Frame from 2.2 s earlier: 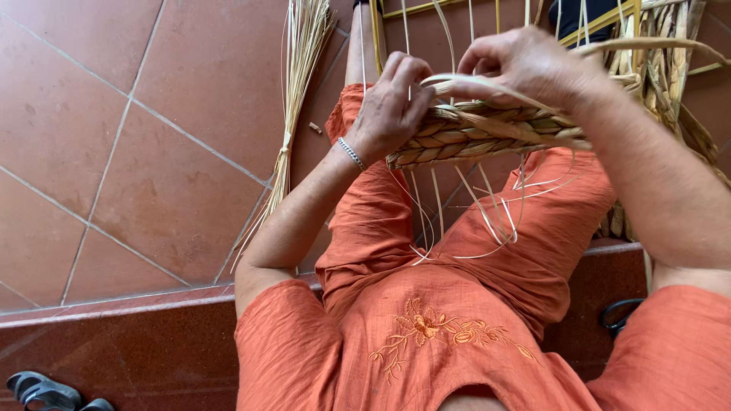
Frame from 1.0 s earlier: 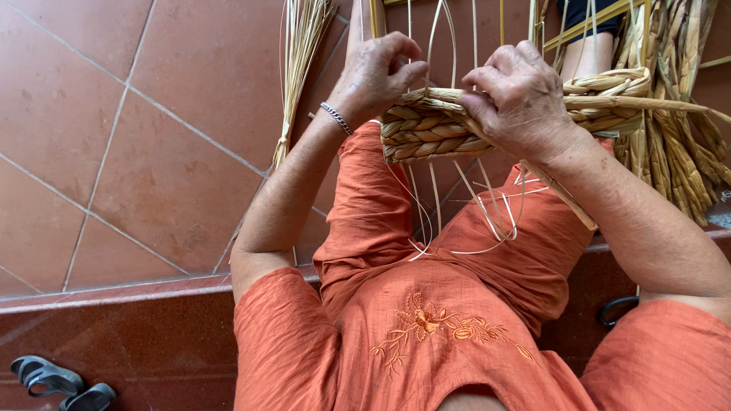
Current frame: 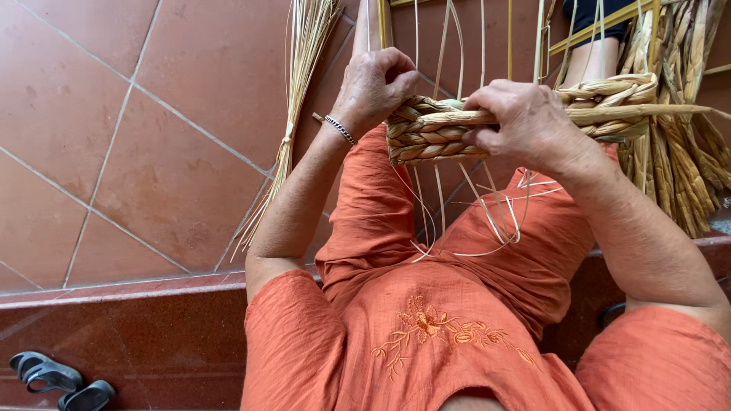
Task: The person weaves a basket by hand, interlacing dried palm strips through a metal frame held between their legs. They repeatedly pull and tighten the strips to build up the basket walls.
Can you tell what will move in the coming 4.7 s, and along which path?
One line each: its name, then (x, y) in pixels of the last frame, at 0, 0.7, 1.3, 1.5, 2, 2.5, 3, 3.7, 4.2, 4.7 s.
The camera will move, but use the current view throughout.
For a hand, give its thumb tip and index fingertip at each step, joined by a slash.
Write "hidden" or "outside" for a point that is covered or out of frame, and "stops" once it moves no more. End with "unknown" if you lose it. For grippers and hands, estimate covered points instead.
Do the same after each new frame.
dried tan palm strip: (577, 114) (580, 80) (687, 49) (595, 67) (560, 60) (437, 89) (343, 64) (512, 53) (481, 59) (514, 54)
left hand: (411, 70)/(408, 70) (413, 89)/(419, 78) (373, 83)/(353, 63) (363, 93)/(350, 73) (379, 87)/(388, 82) (262, 111)/(271, 115) (277, 53)/(285, 43) (417, 91)/(424, 73) (436, 80)/(416, 84) (398, 58)/(406, 45)
right hand: (474, 123)/(478, 108) (493, 62)/(504, 69) outside (527, 31)/(527, 34) (405, 79)/(409, 77) (448, 87)/(452, 83) (385, 113)/(383, 63) (454, 56)/(467, 48) (469, 60)/(480, 59) (575, 62)/(563, 70)

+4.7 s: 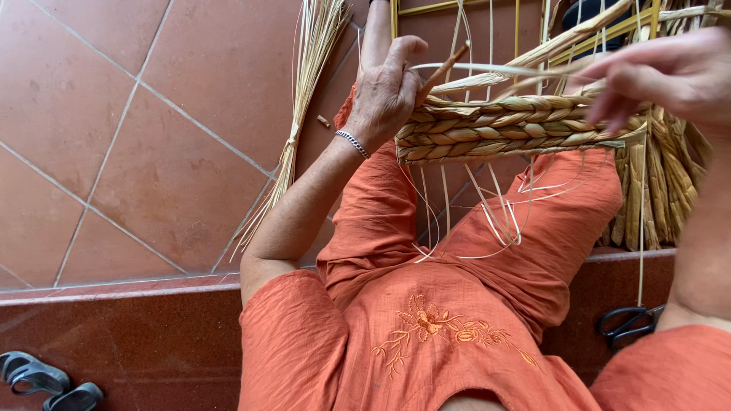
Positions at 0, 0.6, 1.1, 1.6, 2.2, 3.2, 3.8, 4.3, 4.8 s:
partly woven basket on yellow metal frame: (517, 107) (526, 106) (528, 104) (531, 107) (533, 106) (503, 108) (512, 95) (518, 79) (518, 79)
dried tan palm strip: (525, 63) (549, 67) (510, 132) (500, 149) (495, 136) (494, 140) (498, 131) hidden hidden
long wide dried palm strip: hidden hidden hidden hidden hidden (658, 175) (691, 192) (714, 108) (560, 84)
left hand: (411, 63)/(419, 50) (420, 90)/(417, 84) (418, 72)/(411, 71) (429, 116)/(438, 82) (446, 99)/(460, 81) (431, 85)/(433, 72) (428, 76)/(426, 46) (551, 135)/(571, 106) (435, 87)/(440, 75)
right hand: (586, 72)/(573, 80) (467, 95)/(484, 74) (471, 119)/(486, 122) (461, 93)/(456, 82) (463, 90)/(477, 83) (666, 165)/(674, 168) (707, 169)/(714, 169) outside (558, 86)/(577, 55)

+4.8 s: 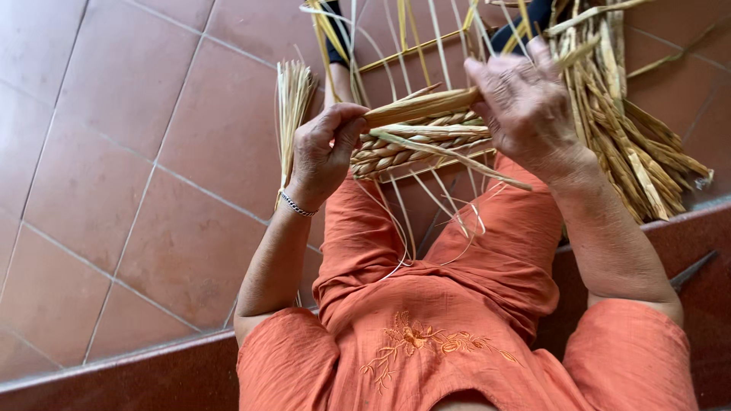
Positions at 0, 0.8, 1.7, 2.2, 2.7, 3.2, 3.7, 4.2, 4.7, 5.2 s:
long wide dried palm strip: (468, 96) (453, 94) (459, 112) (455, 117) (474, 109) (478, 107) (492, 105) (498, 98) (488, 106) (448, 92)
left hand: (364, 120)/(366, 110) (367, 132)/(369, 128) (378, 142)/(378, 133) (365, 120)/(359, 106) (394, 146)/(395, 147) (400, 158)/(393, 150) (415, 177)/(415, 108) (427, 158)/(419, 108) (413, 133)/(410, 115) (295, 139)/(297, 94)
right hand: (470, 98)/(477, 69) (448, 91)/(449, 99) (451, 108)/(450, 110) (429, 122)/(427, 117) (433, 111)/(435, 103) (432, 108)/(435, 103) (429, 116)/(432, 111) (419, 110)/(434, 113) (417, 117)/(420, 107) (471, 106)/(473, 83)

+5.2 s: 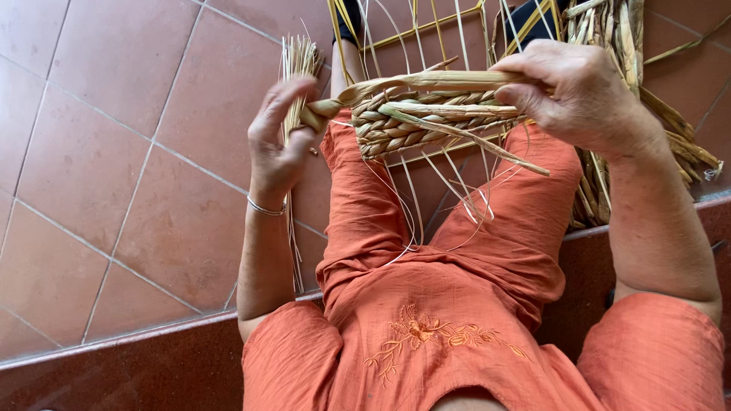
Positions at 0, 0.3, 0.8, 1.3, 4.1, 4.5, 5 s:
long wide dried palm strip: (468, 80) (448, 91) (431, 97) (453, 107) (542, 79) (549, 93) (543, 83)
left hand: (305, 124)/(309, 77) (388, 102)/(373, 50) (374, 100)/(372, 83) (384, 113)/(372, 93) (454, 160)/(452, 170) (471, 201)/(466, 210) (432, 166)/(427, 160)
right hand: (492, 96)/(495, 71) (474, 103)/(471, 83) (462, 100)/(463, 97) (444, 112)/(443, 98) unknown

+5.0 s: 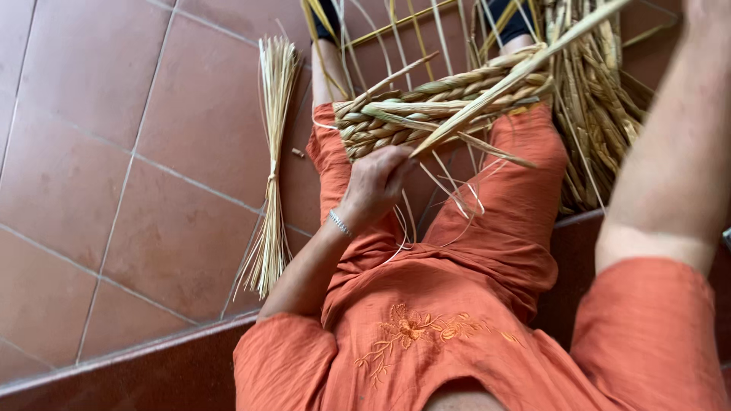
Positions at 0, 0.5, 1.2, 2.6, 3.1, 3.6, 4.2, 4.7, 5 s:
partly woven basket on yellow metal frame: (436, 87) (453, 97) (462, 96) (458, 105) (459, 96) (462, 100) (461, 94) (449, 92) (454, 95)
long wide dried palm strip: (520, 74) (535, 85) (533, 72) (520, 110) (505, 119) (495, 118) (505, 123) (519, 121) (546, 113)
left hand: (416, 162)/(412, 156) (379, 105)/(383, 99) (379, 122)/(374, 117) (396, 123)/(407, 102) (390, 87)/(395, 78) (398, 104)/(390, 92) (395, 91)/(386, 91) (395, 83)/(395, 63) (402, 77)/(414, 72)
right hand: (575, 56)/(576, 41) (427, 93)/(435, 88) (395, 102)/(411, 97) (402, 57)/(402, 54) (483, 52)/(486, 48) unknown

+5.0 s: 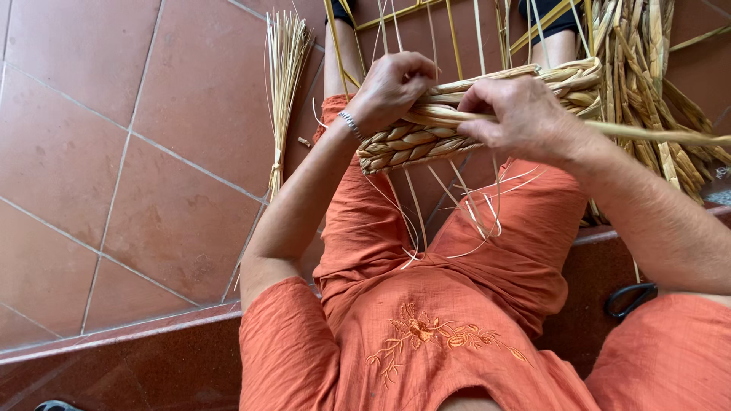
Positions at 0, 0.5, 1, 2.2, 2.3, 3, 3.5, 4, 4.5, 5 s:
long wide dried palm strip: (571, 127) (539, 37) (484, 74) (503, 53) (503, 54) (555, 66) (561, 75) (571, 84) (555, 116) (560, 118)
left hand: (422, 78)/(434, 74) (447, 120)/(425, 100) (451, 112)/(438, 67) (413, 84)/(410, 101) (375, 67)/(395, 85) (427, 81)/(414, 76) (429, 78)/(416, 33) (447, 83)/(438, 72) (442, 78)/(444, 70) (457, 59)/(436, 63)
right hand: (469, 124)/(473, 114) (456, 82)/(462, 73) (453, 82)/(459, 88) (546, 49)/(576, 35) (558, 48)/(592, 34) (440, 87)/(474, 88) (462, 137)/(482, 104) (465, 44)/(467, 32) (455, 51)/(458, 48) (469, 80)/(492, 80)

